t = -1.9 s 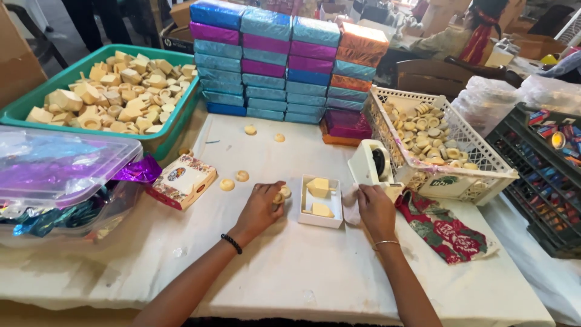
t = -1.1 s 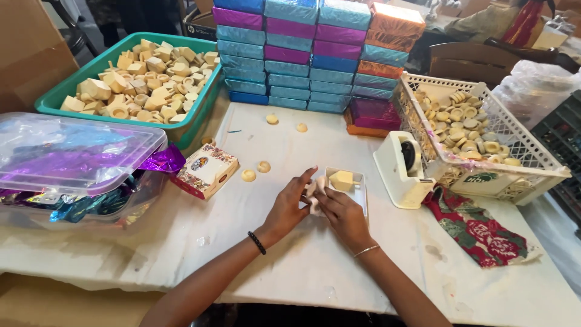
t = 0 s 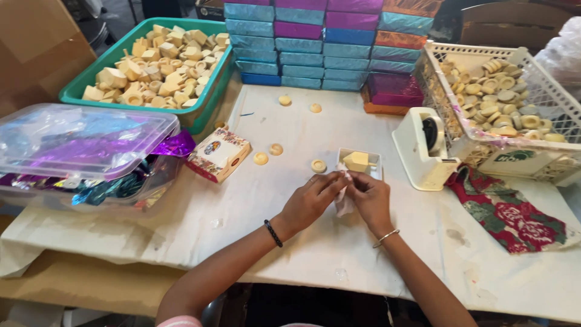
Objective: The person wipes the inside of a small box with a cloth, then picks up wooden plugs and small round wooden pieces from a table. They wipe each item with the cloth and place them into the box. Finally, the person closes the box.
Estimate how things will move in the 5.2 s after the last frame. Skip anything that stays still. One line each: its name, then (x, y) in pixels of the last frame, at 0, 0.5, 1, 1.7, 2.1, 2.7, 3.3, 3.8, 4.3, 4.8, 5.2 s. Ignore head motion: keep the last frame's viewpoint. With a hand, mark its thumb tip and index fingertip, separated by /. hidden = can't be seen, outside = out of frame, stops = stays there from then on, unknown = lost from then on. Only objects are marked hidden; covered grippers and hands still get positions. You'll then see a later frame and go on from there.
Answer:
pale pink cloth: (344, 196) (338, 200) (338, 201) (343, 205) (350, 209) (348, 195) (349, 204) (351, 213) (357, 213) (355, 215) (383, 203)
small round wooden piece: hidden (331, 178) (329, 181) (331, 177) (336, 184) (339, 184) (339, 187) (343, 194) (330, 173) (334, 181) (367, 172)
left hand: (334, 195)/(349, 178) (333, 190)/(330, 169) (324, 172)/(335, 184) (331, 183)/(335, 176) (332, 194)/(335, 174) (334, 183)/(339, 177) (337, 190)/(339, 189) (339, 204)/(341, 189) (338, 187)/(327, 166) (334, 183)/(332, 176) (320, 167)/(329, 168)
right hand: (347, 184)/(345, 173) (342, 183)/(341, 173) (343, 192)/(338, 180) (342, 189)/(338, 178) (348, 186)/(340, 185) (355, 177)/(350, 168) (348, 189)/(346, 178) (348, 188)/(343, 189) (357, 193)/(345, 178) (346, 189)/(344, 182) (375, 178)/(372, 173)

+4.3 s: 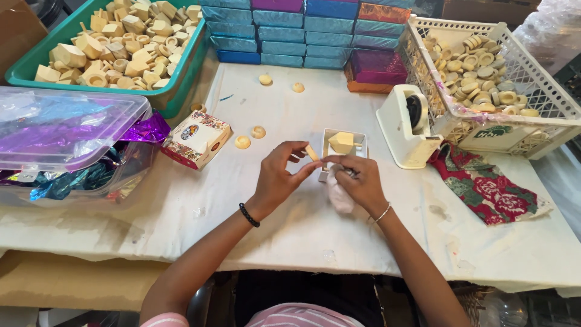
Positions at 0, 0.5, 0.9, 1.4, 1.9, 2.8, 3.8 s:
pale pink cloth: (340, 193) (337, 194) (365, 182) (364, 184) (364, 180) (327, 175) (325, 206)
small round wooden piece: (311, 153) (316, 161) (348, 151) (353, 155) (356, 159) stops
small round wooden piece: (300, 146) (300, 146) (300, 146) (300, 146) (301, 157) (318, 163) hidden
left hand: (320, 167)/(308, 146) (316, 164)/(314, 156) (301, 147)/(310, 148) (299, 164)/(296, 148) (299, 166)/(296, 154) (319, 173)/(318, 150) (325, 190)/(329, 178)
right hand: (339, 173)/(327, 157) (328, 169)/(326, 162) (357, 157)/(353, 152) (359, 158)/(358, 157) (358, 155)/(359, 153) (330, 167)/(329, 151) (327, 183)/(320, 179)

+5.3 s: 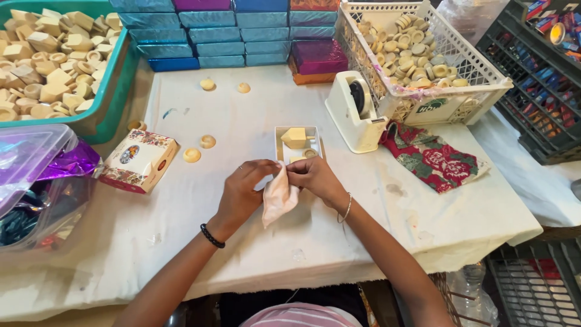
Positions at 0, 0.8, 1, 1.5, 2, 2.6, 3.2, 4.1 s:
pale pink cloth: (279, 196) (283, 189) (282, 189) (282, 192) (278, 183) (280, 186) stops
left hand: (275, 185)/(275, 167) (279, 180)/(274, 165) (281, 179)/(274, 165) (281, 181)/(275, 167) (273, 171)/(275, 176) (275, 174)/(276, 170) stops
right hand: (287, 174)/(282, 174) (290, 167)/(287, 164) (289, 168)/(286, 167) (289, 170)/(285, 172) (289, 171)/(292, 164) stops

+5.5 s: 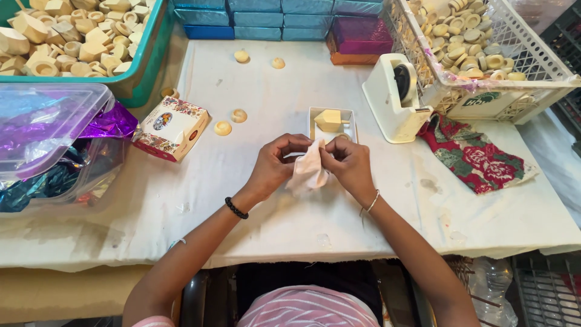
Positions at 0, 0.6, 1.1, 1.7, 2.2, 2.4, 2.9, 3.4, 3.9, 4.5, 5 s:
pale pink cloth: (308, 169) (310, 159) (308, 167) (291, 216) (309, 187) (322, 170) (323, 169) (322, 172) (323, 170) (320, 168) (316, 175)
small round wooden piece: hidden hidden (307, 147) (277, 138) (301, 145) (322, 130) hidden hidden hidden hidden hidden
small round wooden piece: (222, 127) (222, 127) (222, 127) (222, 127) (222, 127) (222, 127) (219, 132) (282, 149) (284, 149) (292, 147) (299, 148)
left hand: (303, 163)/(309, 146) (303, 155)/(309, 141) (302, 153)/(308, 139) (268, 133)/(278, 126) (289, 140)/(301, 138) (268, 135)/(265, 128) (251, 140)/(240, 130) (281, 158)/(286, 139) (285, 157)/(283, 141) (295, 156)/(293, 136) (303, 157)/(298, 130)
right hand: (321, 149)/(325, 153) (322, 148)/(321, 134) (321, 146)/(320, 134) (280, 198)/(283, 187) (311, 155)/(309, 146) (325, 136)/(327, 131) (320, 137)/(323, 136) (312, 141)/(322, 142) (312, 143)/(322, 138) (320, 135)/(324, 132) (310, 154)/(306, 136)

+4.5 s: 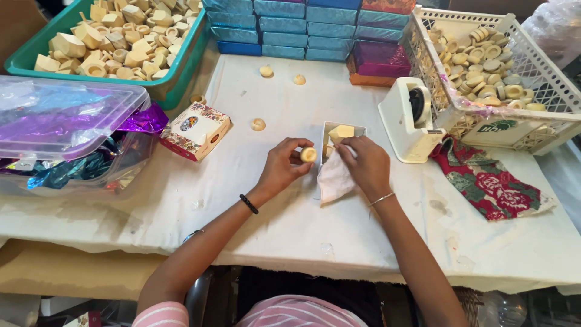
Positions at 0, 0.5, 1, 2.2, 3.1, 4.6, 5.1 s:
pale pink cloth: (334, 178) (330, 183) (327, 184) (289, 222) (286, 225) (293, 227) (311, 234)
small round wooden piece: (309, 154) (315, 155) (324, 156) (373, 150) hidden (341, 156) (341, 156)
left hand: (311, 164)/(311, 145) (319, 166)/(316, 141) (321, 167)/(324, 150) (352, 149)/(373, 133) (357, 150)/(355, 153) (394, 188)/(391, 184) unknown
right hand: (336, 146)/(341, 144) (326, 163)/(323, 146) (331, 161)/(331, 149) (296, 209)/(291, 201) (294, 212)/(290, 205) (296, 205)/(296, 203) (303, 217)/(296, 199)

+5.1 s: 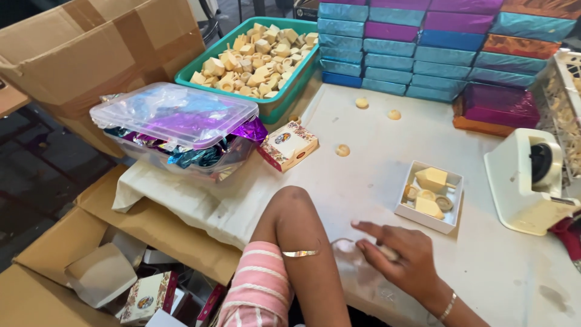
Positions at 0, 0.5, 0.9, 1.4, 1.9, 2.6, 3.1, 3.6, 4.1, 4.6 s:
pale pink cloth: (365, 263) (354, 291) (348, 240) (396, 243) (402, 240) (393, 229) (432, 210) (429, 216) (428, 215) (431, 222)
small white open box: (430, 196) (430, 196) (430, 196) (430, 196) (432, 194) (392, 177) (383, 174) stops
floral printed box lid: (288, 145) (288, 145) (288, 145) (288, 145) (288, 145) (288, 145) (288, 145) (288, 145) (287, 144) (400, 170)
thin blue and silver foil strip: (300, 253) (303, 261) (319, 178) hidden hidden hidden hidden hidden hidden hidden
right hand: (360, 244)/(357, 224) (336, 257)/(320, 245) (339, 198)/(344, 179) (411, 220)/(409, 211) (407, 220)/(414, 200) (387, 202)/(391, 190) (453, 190)/(453, 174) (447, 207)/(445, 191) stops

